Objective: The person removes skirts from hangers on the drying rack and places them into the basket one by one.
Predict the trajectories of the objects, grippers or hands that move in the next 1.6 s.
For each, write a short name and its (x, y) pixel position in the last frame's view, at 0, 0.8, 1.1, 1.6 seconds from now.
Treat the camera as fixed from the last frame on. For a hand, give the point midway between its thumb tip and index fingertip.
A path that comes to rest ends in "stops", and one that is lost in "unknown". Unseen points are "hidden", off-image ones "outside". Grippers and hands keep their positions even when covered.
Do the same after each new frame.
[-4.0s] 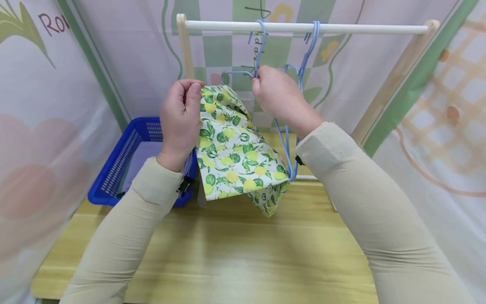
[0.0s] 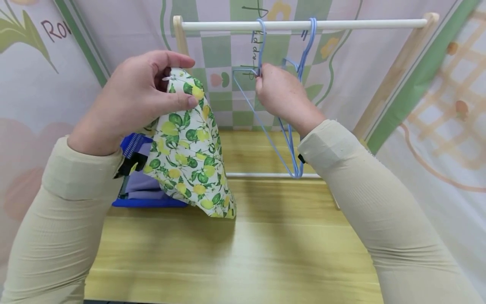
lemon-print skirt: hidden (186, 158) (187, 158) (188, 145)

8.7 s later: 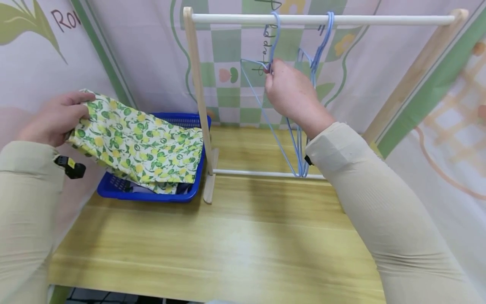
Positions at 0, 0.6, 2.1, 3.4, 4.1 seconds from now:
lemon-print skirt: (141, 145) (142, 148) (170, 160) (170, 151) (168, 153)
left hand: (103, 102) (110, 99) (201, 146) (207, 157) (210, 144)

